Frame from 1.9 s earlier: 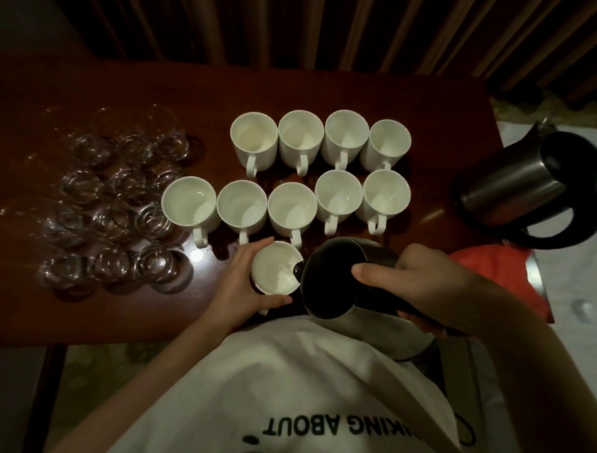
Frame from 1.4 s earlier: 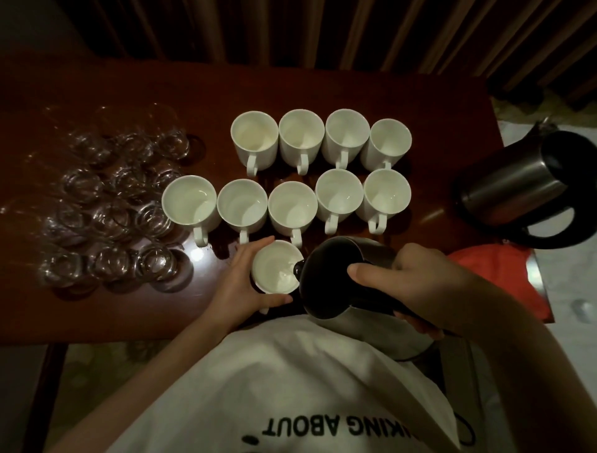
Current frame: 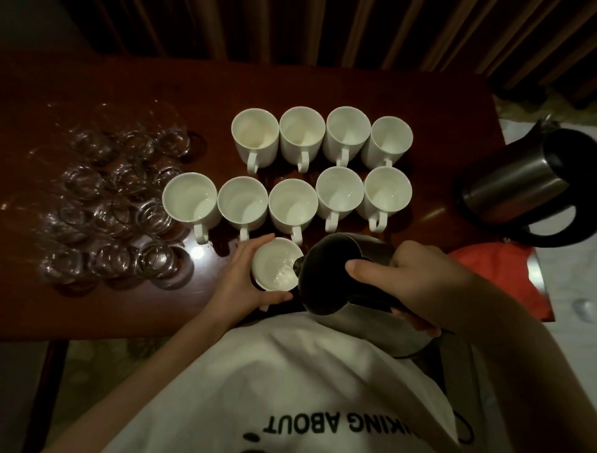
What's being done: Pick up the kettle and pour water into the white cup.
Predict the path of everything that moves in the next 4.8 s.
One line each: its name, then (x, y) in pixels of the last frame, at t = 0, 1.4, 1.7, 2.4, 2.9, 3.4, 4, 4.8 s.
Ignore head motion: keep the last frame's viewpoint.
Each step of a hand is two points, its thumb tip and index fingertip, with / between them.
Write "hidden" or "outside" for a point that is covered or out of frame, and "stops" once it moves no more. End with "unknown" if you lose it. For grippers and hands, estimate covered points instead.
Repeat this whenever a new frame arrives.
steel kettle with black lid: (359, 291) (381, 286) (379, 282) (382, 273) (380, 276) (383, 275) (381, 285) (373, 291)
white mug: (278, 266) (250, 191) (226, 114) (220, 146) (214, 151) stops
white mug with yellowish inside: (256, 134) (256, 134) (256, 134) (256, 134) (260, 132) (259, 111) (273, 206) (278, 269)
left hand: (291, 299)/(274, 237) (271, 222)/(218, 152) (248, 139)/(199, 90) (236, 166)/(197, 131) (277, 151)/(245, 107) (274, 134)/(242, 78) (298, 247)/(268, 160) (284, 304)/(274, 239)
right hand: (343, 263)/(374, 319) (399, 265)/(419, 304) (395, 260)/(420, 301) (406, 260)/(451, 302) (407, 262)/(443, 305) (404, 261)/(459, 302) (405, 271)/(445, 314) (391, 273)/(428, 321)

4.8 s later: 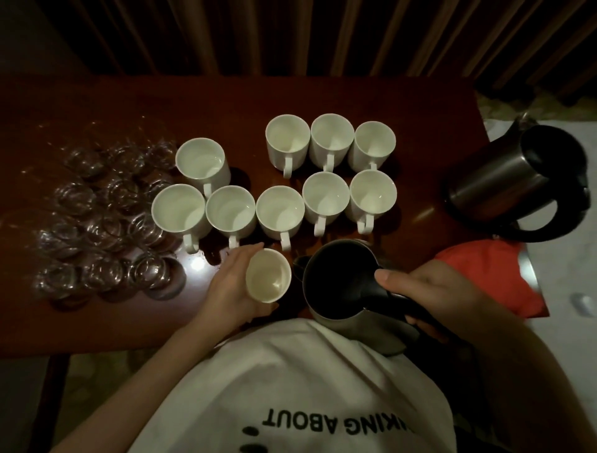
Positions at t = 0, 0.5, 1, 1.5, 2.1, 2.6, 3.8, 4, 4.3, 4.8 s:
steel kettle with black lid: (355, 292) (346, 296) (349, 301) (349, 308) (347, 309) (339, 309) (339, 307) (338, 303) (339, 299) (358, 298)
right hand: (372, 273)/(411, 319) (350, 275)/(399, 321) (328, 271)/(379, 318) (315, 273)/(367, 319) (302, 268)/(350, 315) (287, 267)/(334, 305) (308, 279)/(350, 310) (325, 275)/(369, 319) (351, 287)/(386, 332) (385, 287)/(409, 338)

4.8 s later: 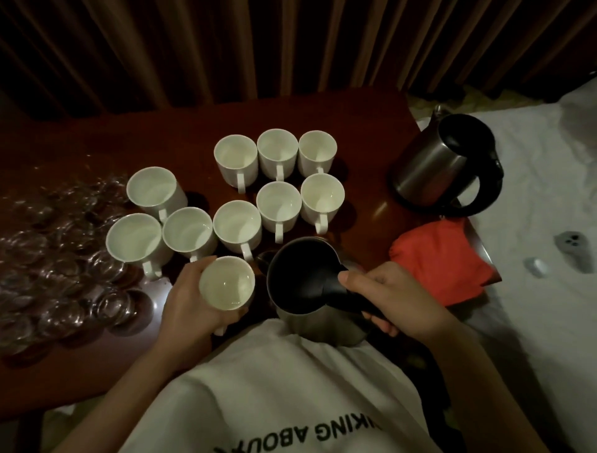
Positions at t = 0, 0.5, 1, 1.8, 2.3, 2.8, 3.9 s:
steel kettle with black lid: (314, 289) (328, 285) (321, 277) (319, 273) (317, 272) (319, 271) (316, 278)
white mug with yellowish inside: (228, 285) (211, 230) (206, 154) (207, 180) (201, 182) stops
white mug: (237, 159) (237, 159) (237, 159) (237, 159) (240, 155) (238, 144) (231, 279)
left hand: (250, 311)/(222, 259) (241, 264)/(201, 196) (226, 174)/(190, 134) (223, 195)/(184, 166) (256, 173)/(219, 146) (254, 161)/(219, 130) (251, 315)/(230, 253)
right hand: (336, 272)/(366, 316) (355, 261)/(378, 309) (344, 249)/(369, 297) (339, 246)/(366, 296) (335, 251)/(367, 287) (338, 246)/(368, 290) (332, 258)/(355, 301)

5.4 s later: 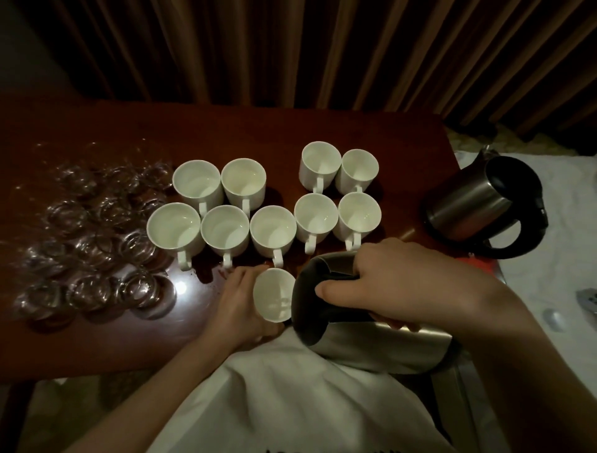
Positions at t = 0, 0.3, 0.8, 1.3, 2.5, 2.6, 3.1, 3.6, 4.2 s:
steel kettle with black lid: (366, 318) (359, 314) (348, 314) (346, 315) (334, 309) (336, 309) (350, 311) (359, 301) (361, 294)
white mug: (275, 295) (273, 295) (267, 295) (266, 295) (266, 295) (267, 295) (271, 294) (250, 279) (283, 160)
left hand: (285, 327)/(269, 270) (283, 325)/(269, 270) (287, 321)/(275, 268) (280, 325)/(265, 269) (280, 326)/(266, 266) (280, 326)/(267, 264) (278, 326)/(270, 271) (267, 316)/(242, 253) (297, 182)/(265, 136)
right hand: (309, 287)/(355, 303) (297, 283)/(339, 295) (284, 279)/(325, 283) (279, 277)/(317, 286) (311, 283)/(357, 317) (329, 283)/(375, 322) (370, 305)/(403, 346) (392, 295)/(410, 339) (383, 289)/(408, 335)

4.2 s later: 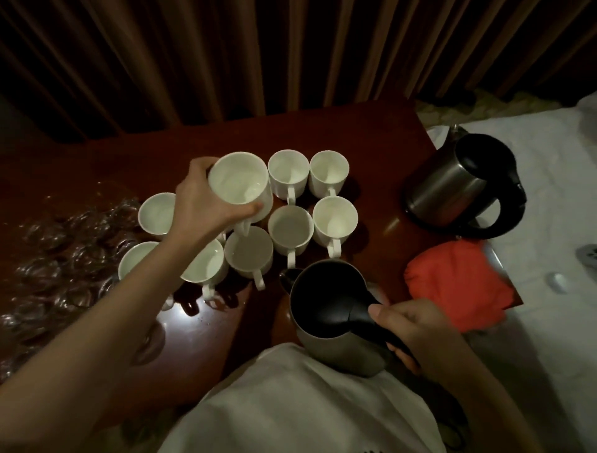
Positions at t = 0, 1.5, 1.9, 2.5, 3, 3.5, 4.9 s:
steel kettle with black lid: (339, 313) (347, 304) (345, 303) (347, 306) (342, 311) (332, 326) (317, 334)
white mug: (241, 184) (256, 196) stops
white mug: (288, 173) (291, 169) (291, 168) (284, 163) (229, 283) (239, 327) (240, 326)
left hand: (260, 202)/(220, 161) (303, 191)/(276, 149) (301, 184)/(277, 150) (302, 189)/(269, 131) (257, 318)/(217, 246) (263, 354)/(231, 299) (267, 346)/(237, 293)
right hand: (360, 304)/(391, 349) (371, 298)/(405, 342) (369, 295)/(404, 338) (379, 296)/(403, 340) (378, 293)/(398, 338) (337, 311)/(376, 338) (236, 315)/(257, 310)

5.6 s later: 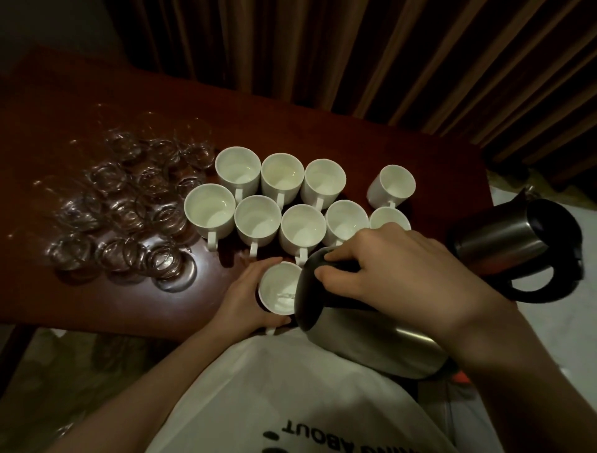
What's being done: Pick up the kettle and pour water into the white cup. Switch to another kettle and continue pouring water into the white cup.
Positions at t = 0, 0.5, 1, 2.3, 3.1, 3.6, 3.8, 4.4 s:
steel kettle with black lid: (368, 318) (369, 324) (399, 335) (469, 238) (462, 240) stops
steel kettle with wide black lid and handle: (514, 245) (514, 245) (514, 245) (514, 245) (513, 239) (540, 252) (571, 288) (522, 402)
white mug: (283, 289) (283, 289) (306, 303) (399, 282) (425, 287) (440, 287) (432, 290) (416, 319)
left hand: (296, 318)/(290, 260) (292, 320)/(283, 263) (311, 338)/(305, 275) (407, 319)/(399, 256) (445, 322)/(412, 261) (461, 323)/(430, 262) (450, 327)/(425, 266) (433, 356)/(414, 291)
right hand: (313, 262)/(328, 267) (367, 289)/(349, 265) (446, 326)/(450, 335) (510, 258)/(507, 273) (580, 253)/(552, 273) outside outside outside

